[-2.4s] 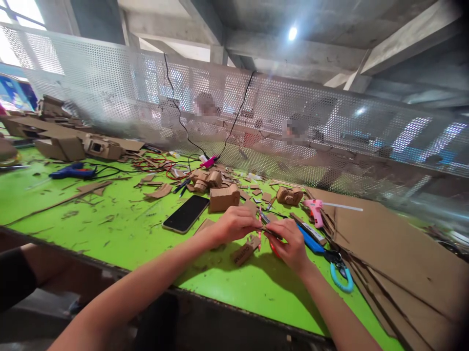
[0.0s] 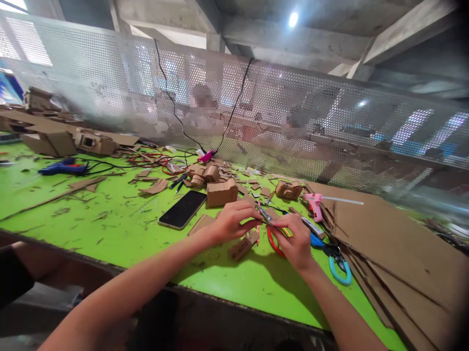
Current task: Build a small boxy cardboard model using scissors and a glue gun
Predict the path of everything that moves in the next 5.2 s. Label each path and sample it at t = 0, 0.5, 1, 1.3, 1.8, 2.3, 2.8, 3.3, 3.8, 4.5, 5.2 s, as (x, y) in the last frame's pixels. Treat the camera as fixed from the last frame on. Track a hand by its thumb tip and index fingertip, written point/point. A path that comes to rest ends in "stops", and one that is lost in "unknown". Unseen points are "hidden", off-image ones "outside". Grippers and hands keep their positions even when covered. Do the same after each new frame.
narrow cardboard strip: (267, 223) (268, 213) (271, 212) (267, 220) (267, 219) (264, 222) (264, 222) (262, 224) (270, 223) stops
pink hot glue gun: (314, 204) (314, 204) (314, 204) (314, 204) (314, 204) (314, 204) (314, 204) (314, 204) (313, 201) (306, 200) (296, 200)
left hand: (261, 222)/(262, 220) (232, 213)/(230, 214) (247, 210)/(246, 211) (256, 226)/(260, 219) (257, 227)/(261, 221) (257, 229)/(251, 232) (255, 228)/(251, 230) (246, 225)/(248, 224) (244, 221)/(252, 220) (251, 215)/(258, 203) (251, 209)/(254, 198)
right hand: (271, 225)/(272, 228) (281, 215)/(278, 216) (285, 211)/(281, 213) (279, 213)/(274, 213) (279, 212)/(274, 213) (275, 215)/(271, 217) (274, 215)/(270, 215) (264, 229)/(260, 222) (304, 208)/(305, 217) unknown

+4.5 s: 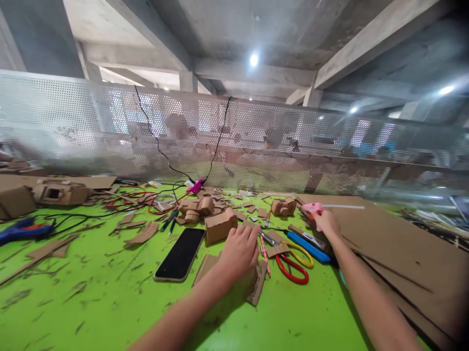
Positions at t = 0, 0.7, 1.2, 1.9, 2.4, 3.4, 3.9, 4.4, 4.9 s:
pink hot glue gun: (304, 218) (297, 220) (291, 225) (289, 228) stops
left hand: (256, 244)/(259, 228) (254, 237)/(254, 224) (260, 236)/(259, 226) (258, 233)/(254, 227) (249, 237)/(247, 220) (252, 235)/(249, 223) (255, 232)/(251, 226) (258, 232)/(255, 227) (259, 234)/(255, 231)

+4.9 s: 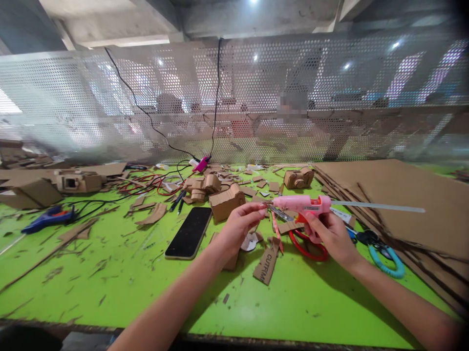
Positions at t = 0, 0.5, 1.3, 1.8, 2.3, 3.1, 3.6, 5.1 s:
pink hot glue gun: (306, 208) (306, 208) (305, 208) (305, 208) (321, 201) (326, 196) (322, 197) (314, 227)
crumpled white tissue: (248, 242) (248, 242) (248, 242) (248, 242) (248, 242) (248, 242) (248, 242) (250, 208)
left hand: (269, 213)/(265, 209) (269, 212)/(265, 209) (266, 209)/(264, 212) (266, 212)/(264, 214) (259, 206)/(258, 211) (239, 209)/(239, 213) (241, 210)/(243, 212) (258, 209)/(254, 207)
right hand: (305, 214)/(309, 225) (305, 214)/(308, 224) (305, 215)/(306, 224) (306, 215)/(308, 224) (318, 205)/(318, 218) (325, 200)/(327, 213) (321, 202)/(320, 211) (296, 231)/(297, 231)

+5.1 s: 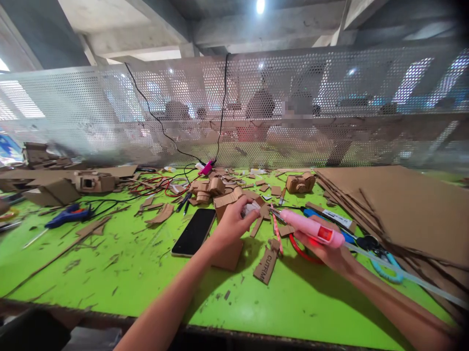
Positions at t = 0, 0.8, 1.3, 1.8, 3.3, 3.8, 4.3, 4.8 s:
pink hot glue gun: (312, 229) (314, 233) (317, 232) (317, 232) hidden hidden (306, 225) (312, 220)
crumpled white tissue: (251, 210) (259, 221) (260, 223) (260, 223) (257, 220) (259, 221) (258, 222) (248, 210)
left hand: (260, 211)/(255, 210) (269, 222)/(268, 221) (269, 224)/(269, 224) (268, 225)/(270, 224) (266, 222)/(268, 219) (267, 223)/(268, 221) (265, 224)/(264, 224) (258, 212)/(257, 209)
right hand: (295, 233)/(297, 233) (299, 231)/(296, 235) (305, 230)/(297, 235) (300, 232)/(300, 235) unknown

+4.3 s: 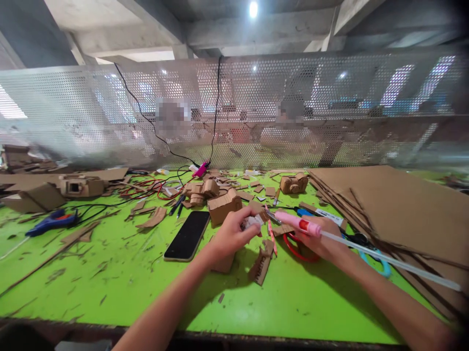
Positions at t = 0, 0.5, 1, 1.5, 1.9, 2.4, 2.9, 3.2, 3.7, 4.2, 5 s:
narrow cardboard strip: (282, 229) (282, 229) (276, 232) (293, 231) (286, 239) (287, 239) (285, 244) (286, 247) (287, 240) (287, 225) (285, 239)
crumpled white tissue: (252, 223) (244, 211) (250, 216) (253, 223) hidden hidden hidden hidden hidden hidden hidden
left hand: (259, 225)/(258, 225) (252, 213)/(251, 210) (256, 218)/(257, 218) (257, 227)/(263, 220) (267, 247)/(275, 238) (274, 251)/(280, 240) (276, 247)/(279, 247) (276, 251)/(282, 251) (280, 251)/(279, 239) (275, 236)/(271, 225) (276, 244)/(279, 241)
right hand: (297, 227)/(304, 235) (314, 230)/(305, 213) (284, 237)/(278, 230) (290, 234)/(288, 228) (285, 243)/(286, 243) (286, 243)/(287, 241) (284, 246)/(283, 243) (285, 252)/(284, 250) (287, 244)/(287, 243) (300, 232)/(300, 226) (287, 245)/(282, 240)

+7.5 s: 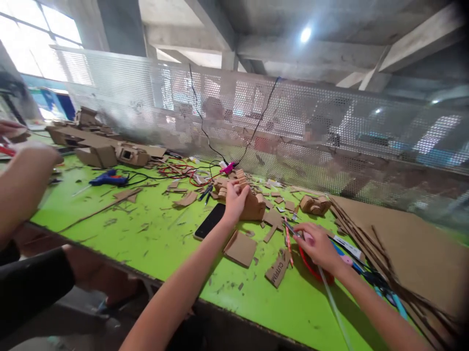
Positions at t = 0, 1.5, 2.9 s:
boxy cardboard model: (251, 206) (277, 220) (290, 231)
left hand: (249, 185)/(239, 183) (265, 190)/(259, 184) (280, 217)/(287, 207)
right hand: (294, 235)/(293, 233) (285, 223)/(292, 208) (286, 242)/(300, 217)

